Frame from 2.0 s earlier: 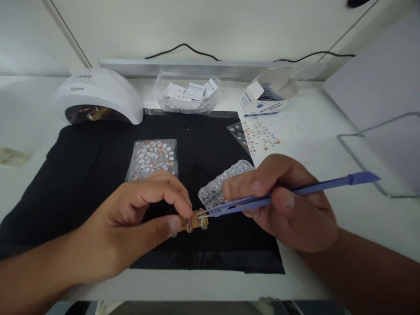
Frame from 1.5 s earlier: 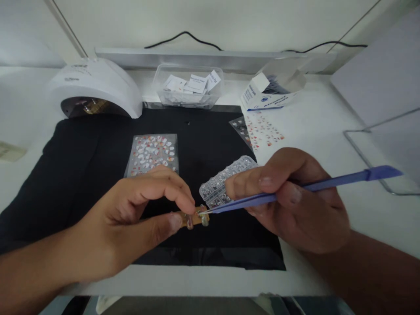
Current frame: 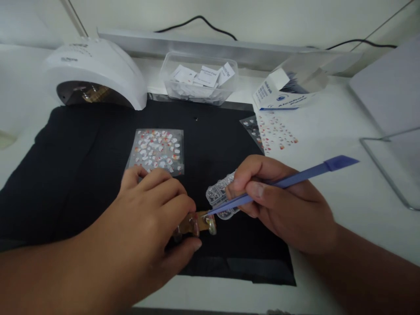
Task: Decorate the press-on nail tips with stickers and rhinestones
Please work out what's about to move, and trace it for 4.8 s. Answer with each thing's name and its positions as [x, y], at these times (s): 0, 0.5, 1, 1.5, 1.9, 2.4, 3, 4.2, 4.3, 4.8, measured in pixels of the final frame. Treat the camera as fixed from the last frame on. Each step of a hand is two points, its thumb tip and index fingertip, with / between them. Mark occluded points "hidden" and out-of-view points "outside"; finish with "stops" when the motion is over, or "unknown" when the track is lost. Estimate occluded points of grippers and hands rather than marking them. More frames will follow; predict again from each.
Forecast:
purple tweezers: [282, 185] [276, 182] [274, 180] [273, 181] [273, 180] [274, 182] [310, 177] [355, 168] stops
left hand: [193, 228]/[193, 224] [193, 225]/[193, 225] [192, 227]/[194, 226] [191, 221]/[195, 229] [194, 222]/[197, 227] [196, 223]/[204, 226] [198, 227]/[206, 228] [193, 231]/[201, 216] [192, 234]/[197, 224] [199, 233]/[197, 230]
right hand: [236, 183]/[238, 190] [231, 183]/[234, 190] [230, 182]/[232, 188] [230, 183]/[232, 189] [230, 183]/[232, 188] [231, 184]/[232, 191] [250, 173]/[255, 179] [282, 160]/[286, 165] stops

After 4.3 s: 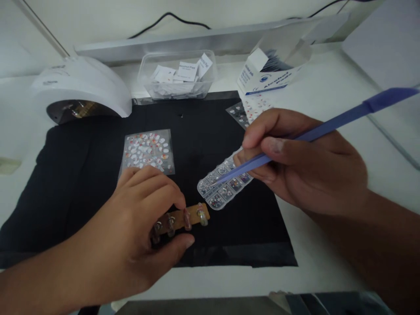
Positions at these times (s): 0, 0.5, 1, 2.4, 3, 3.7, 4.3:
purple tweezers: [308, 136] [308, 136] [302, 138] [320, 133] [324, 133] [311, 165] [308, 153]
left hand: [183, 225]/[184, 216] [190, 224]/[187, 221] [190, 223]/[186, 218] [182, 206]/[195, 223] [177, 208]/[194, 209] [188, 222]/[188, 217] [188, 228]/[189, 213]
right hand: [248, 142]/[252, 145] [247, 141]/[251, 145] [243, 143]/[248, 146] [252, 137]/[254, 143] [251, 136]/[255, 143] [241, 184]/[248, 208] [244, 167]/[245, 184]

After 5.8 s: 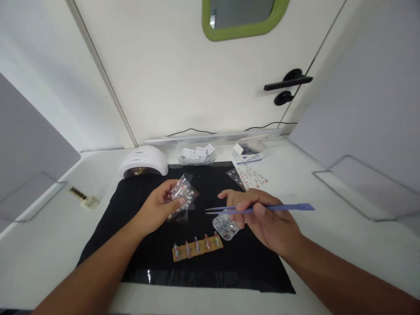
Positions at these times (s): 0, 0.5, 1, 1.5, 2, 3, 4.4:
purple tweezers: [261, 209] [243, 226] [254, 214] [253, 222] [255, 216] [244, 220] [242, 224]
clear cartoon sticker sheet: [182, 194] [193, 207] [203, 203] [201, 202] [202, 198] [197, 199] [202, 204]
left hand: [185, 197]/[186, 186] [201, 215]/[188, 182] [190, 212]/[176, 177] [190, 214]/[187, 196] [186, 213]/[186, 197] [200, 231]/[199, 205] [196, 229]/[202, 221]
right hand: [254, 207]/[236, 213] [242, 227]/[217, 224] [262, 210]/[238, 207] [253, 224]/[230, 217] [256, 216]/[233, 209] [248, 227]/[225, 219] [241, 228]/[221, 233]

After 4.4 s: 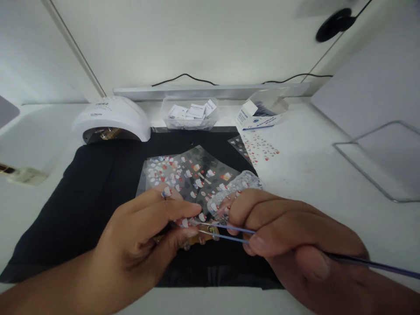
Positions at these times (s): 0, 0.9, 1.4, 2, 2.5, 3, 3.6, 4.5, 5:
purple tweezers: [315, 254] [314, 253] [304, 251] [285, 249] [279, 240] [280, 244] [278, 244] [281, 238] [295, 217]
clear cartoon sticker sheet: [200, 186] [196, 178] [202, 179] [201, 186] [199, 187] [199, 190] [199, 191] [198, 191] [172, 160]
left hand: [188, 224]/[199, 213] [188, 224]/[205, 215] [188, 222]/[197, 204] [185, 218]/[196, 211] [181, 217]/[193, 208] [185, 222]/[192, 216] [186, 225]/[194, 214] [186, 222]/[193, 209] [170, 185]/[169, 163]

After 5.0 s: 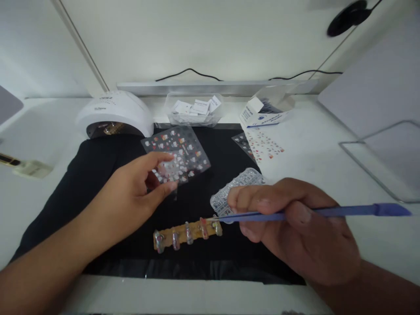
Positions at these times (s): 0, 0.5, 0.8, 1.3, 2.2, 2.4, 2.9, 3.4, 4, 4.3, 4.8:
purple tweezers: [308, 214] [306, 217] [301, 219] [311, 214] [306, 213] [308, 213] [325, 206] [309, 198] [289, 193] [305, 192] [321, 199]
gold stand with press-on nail tips: [188, 234] [188, 234] [188, 234] [188, 234] [188, 234] [188, 234] [192, 237] [200, 235] [206, 233] [209, 231] [210, 232]
tiny red nail sticker: [203, 220] [201, 223] [198, 221] [203, 214] [206, 216] [206, 215] [215, 222] [238, 235] hidden hidden hidden
left hand: [174, 181]/[173, 159] [194, 222]/[202, 227] [194, 217]/[192, 231] [193, 209]/[199, 213] [193, 212]/[203, 211] [195, 215]/[204, 212] [191, 220]/[196, 204] [210, 240]/[216, 219] [213, 242]/[219, 227] [215, 238]/[228, 234] [226, 235]/[231, 245]
right hand: [296, 211]/[266, 212] [283, 214]/[250, 221] [284, 218]/[251, 226] [309, 215]/[267, 220] [303, 206]/[273, 214] [305, 209]/[273, 216] [302, 190]/[286, 199] [278, 199]/[275, 203] [257, 204]/[269, 211] [276, 205]/[279, 212] [296, 208]/[290, 210]

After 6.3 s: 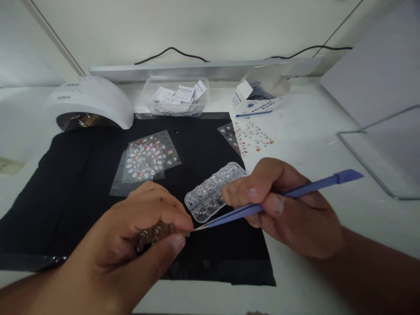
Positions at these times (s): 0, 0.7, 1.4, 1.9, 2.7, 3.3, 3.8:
purple tweezers: [279, 200] [268, 200] [263, 198] [262, 197] [262, 197] [263, 197] [260, 197]
gold stand with press-on nail tips: [159, 234] [170, 227] stops
left hand: [175, 230]/[196, 235] [181, 229]/[184, 213] [178, 228]/[186, 219] stops
right hand: [266, 196]/[255, 205] [226, 209]/[231, 222] [220, 207]/[226, 221] [219, 207]/[227, 221] [218, 206]/[225, 219] [218, 204]/[226, 220] [216, 200]/[222, 214]

